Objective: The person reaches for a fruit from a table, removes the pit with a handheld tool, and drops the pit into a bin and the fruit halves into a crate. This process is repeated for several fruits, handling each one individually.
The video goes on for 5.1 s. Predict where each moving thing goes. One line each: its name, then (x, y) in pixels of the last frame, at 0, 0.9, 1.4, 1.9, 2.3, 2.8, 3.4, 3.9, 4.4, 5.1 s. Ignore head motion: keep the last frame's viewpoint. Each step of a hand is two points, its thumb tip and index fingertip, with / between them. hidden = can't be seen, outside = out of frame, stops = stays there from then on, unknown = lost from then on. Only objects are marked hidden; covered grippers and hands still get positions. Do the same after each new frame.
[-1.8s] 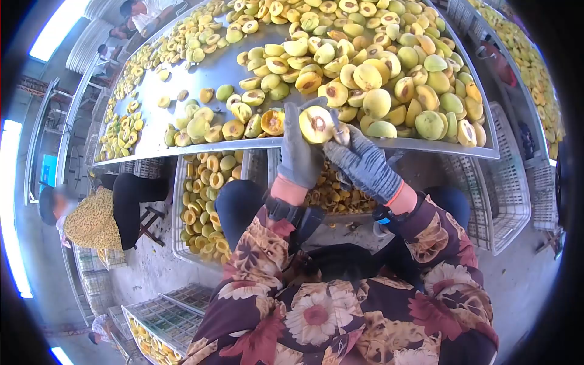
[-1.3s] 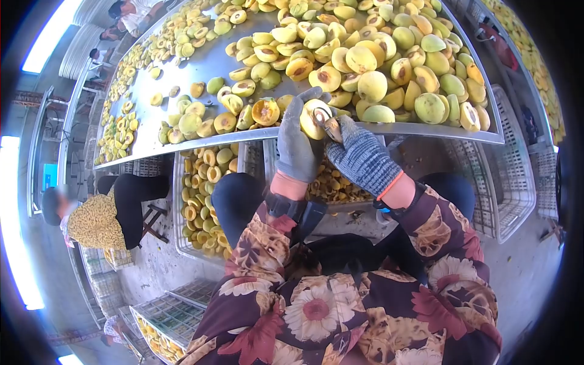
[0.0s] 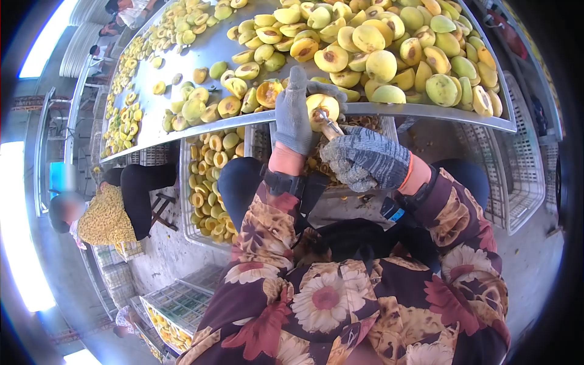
metal pitting tool with wooden handle: (330, 129) (332, 134) (360, 170) (347, 169) (341, 168) (353, 172) (345, 177) (365, 179) (357, 170) (337, 148)
yellow peach half: (322, 110) (286, 133) (195, 201) hidden hidden hidden hidden hidden hidden hidden
green-skinned peach half: (218, 70) (218, 70) (218, 70) (218, 70) (218, 70) (218, 70) (218, 70) (211, 61) (258, 106) (281, 113)
left hand: (291, 68)/(333, 93) (252, 100)/(290, 108) (193, 197)/(193, 191) (192, 149)/(186, 147) (192, 144)/(184, 146) (179, 99)/(173, 95) (198, 69)/(195, 73) (217, 62)/(204, 59) (231, 100)/(259, 87) (248, 94)/(290, 94)
right hand: (335, 166)/(330, 161) (347, 148)/(344, 130) (369, 178)/(370, 172) (349, 178)/(351, 162) (346, 177)/(350, 163) (358, 179)/(361, 174) (353, 186)/(359, 174) (372, 189)/(376, 178) (377, 185)/(380, 178) (336, 162)/(346, 148)

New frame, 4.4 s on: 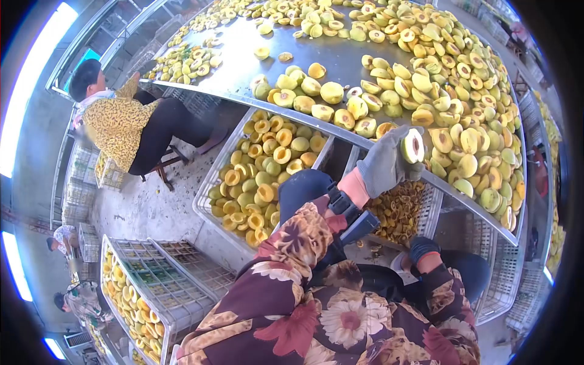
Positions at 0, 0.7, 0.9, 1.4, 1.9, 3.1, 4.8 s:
metal pitting tool with wooden handle: (410, 227) (423, 205) (431, 193) (435, 179) (450, 178) (418, 198) (420, 201)
green-skinned peach half: (412, 146) (413, 159) (417, 163) (424, 162) (420, 172) (421, 182) (422, 188)
left hand: (401, 128)/(419, 133) (404, 131)/(425, 151) (420, 149)/(429, 153) (423, 157)/(434, 150) (423, 155)/(430, 162) (420, 155)/(430, 177) (430, 160)/(432, 193)
right hand: (414, 245)/(417, 242) (420, 215)/(429, 208) (425, 201)/(437, 191) (428, 185)/(423, 187) (435, 184)/(445, 175) (412, 209)/(416, 197) (419, 219)/(411, 222)

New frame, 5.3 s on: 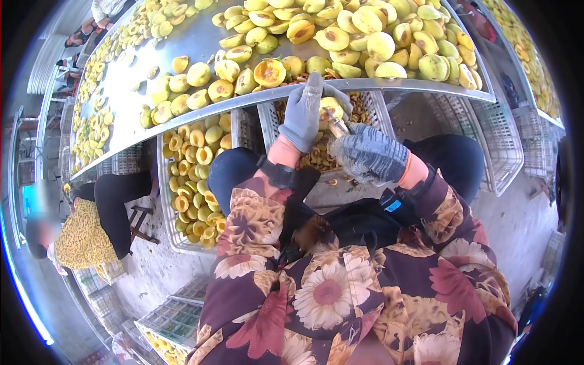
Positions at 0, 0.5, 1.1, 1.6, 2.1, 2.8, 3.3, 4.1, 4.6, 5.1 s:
metal pitting tool with wooden handle: (336, 126) (345, 132) (354, 139) (359, 145) (356, 160) (355, 165) (371, 158) (337, 85) (337, 83) (319, 129)
green-skinned peach half: (329, 110) (341, 114) (318, 107) hidden hidden hidden hidden hidden hidden hidden
pale yellow peach half: (227, 70) (227, 70) (227, 70) (227, 70) (227, 70) (227, 70) (242, 52) (257, 80) (264, 98) (270, 115)
left hand: (314, 73)/(343, 103) (324, 73)/(357, 108) (286, 85)/(317, 84) (177, 219)/(170, 215) (186, 234)/(182, 234) (163, 137)/(161, 133) (239, 50)/(229, 45) (258, 74)/(268, 67) (280, 114)/(296, 98) (269, 109)/(268, 97)
right hand: (347, 163)/(331, 153) (359, 156)/(342, 151) (373, 169)/(356, 157) (358, 159)/(360, 145) (356, 170)/(355, 152) (356, 176)/(363, 161) (371, 167)/(378, 153) (325, 106)/(335, 82) (325, 102)/(332, 86) (315, 145)/(320, 118)

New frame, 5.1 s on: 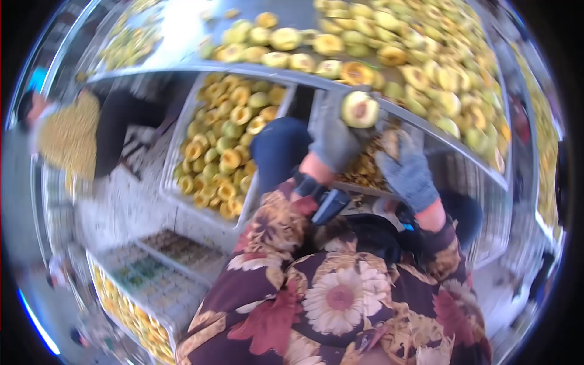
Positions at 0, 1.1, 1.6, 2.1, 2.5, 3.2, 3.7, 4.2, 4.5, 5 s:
metal pitting tool with wooden handle: (391, 142) (374, 131) (367, 135) (371, 147) (371, 151) (393, 166) (384, 182) (380, 188) (380, 184) (384, 181)
pale yellow peach half: (360, 109) (362, 119) (361, 119) (367, 128) (370, 133) (288, 100) hidden hidden hidden hidden
left hand: (368, 105)/(367, 94) (370, 120)/(368, 107) (348, 96)/(367, 105) (360, 96)/(381, 119) (368, 99)/(384, 122) (279, 99)/(277, 83) (177, 141)/(172, 142) (201, 108)/(197, 107) (205, 103)/(199, 104) (326, 24)/(325, 17)
right hand: (381, 154)/(394, 134) (368, 148)/(373, 131) (362, 152)/(366, 142) (367, 168)/(366, 165) (374, 187)/(362, 178) (388, 175)/(394, 162) (380, 192)/(388, 176) (375, 194)/(382, 176) (378, 194)/(385, 182) (385, 189)/(391, 179)

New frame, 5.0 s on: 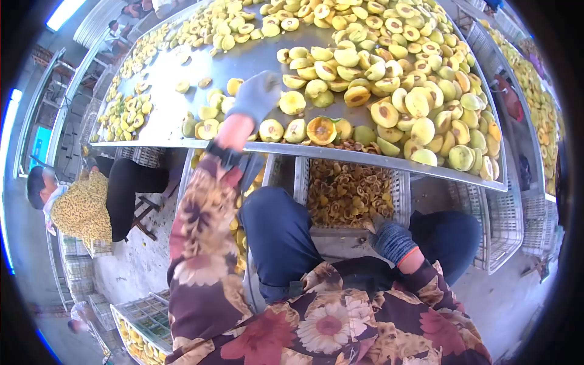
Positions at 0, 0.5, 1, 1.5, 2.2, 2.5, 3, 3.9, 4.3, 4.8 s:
metal pitting tool with wooden handle: (369, 225) (377, 224) (392, 153) (381, 193) (366, 199) (357, 202) (353, 209) (350, 220) (365, 224) (373, 221)
yellow peach half: hidden hidden (367, 168) (363, 202) (355, 198) (349, 198) (347, 198) (349, 200) (342, 190) (201, 201)
left hand: (279, 89)/(278, 80) (314, 90)/(318, 74) (368, 168)/(374, 146) (349, 194)/(374, 193) (370, 198)/(371, 184) (357, 190)/(357, 181) (331, 170)/(360, 188) (330, 171)/(361, 191) (325, 168)/(348, 169) (196, 202)/(192, 194)
right hand: (369, 233)/(376, 221) (379, 230)/(385, 220) (383, 170)/(395, 146) (374, 205)/(386, 182) (363, 216)/(376, 195) (354, 219)/(364, 201) (347, 227)/(349, 215) (358, 248)/(347, 244) (367, 244)/(361, 238) (371, 233)/(378, 217)

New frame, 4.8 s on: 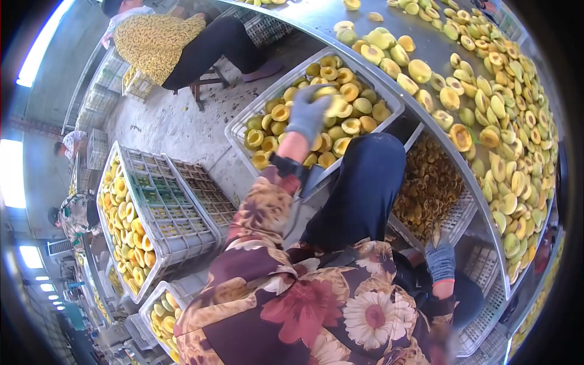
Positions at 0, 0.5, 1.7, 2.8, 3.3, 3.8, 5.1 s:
metal pitting tool with wooden handle: (436, 235) (428, 244) (445, 245) (440, 239) (503, 220) (485, 213) (463, 203)
yellow peach half: hidden hidden hidden (460, 95) (500, 200) (468, 183) (466, 190)
left hand: (326, 98)/(324, 88) (279, 89)/(278, 83) (443, 85)/(444, 76) (461, 97)/(455, 85) (505, 203)/(505, 187) (470, 192)/(479, 179) (474, 163)/(475, 187)
right hand: (430, 244)/(440, 235) (422, 247)/(434, 237) (443, 247)/(449, 245) (438, 244)/(443, 242) (496, 222)/(493, 218) (476, 212)/(481, 212) (448, 223)/(443, 219)

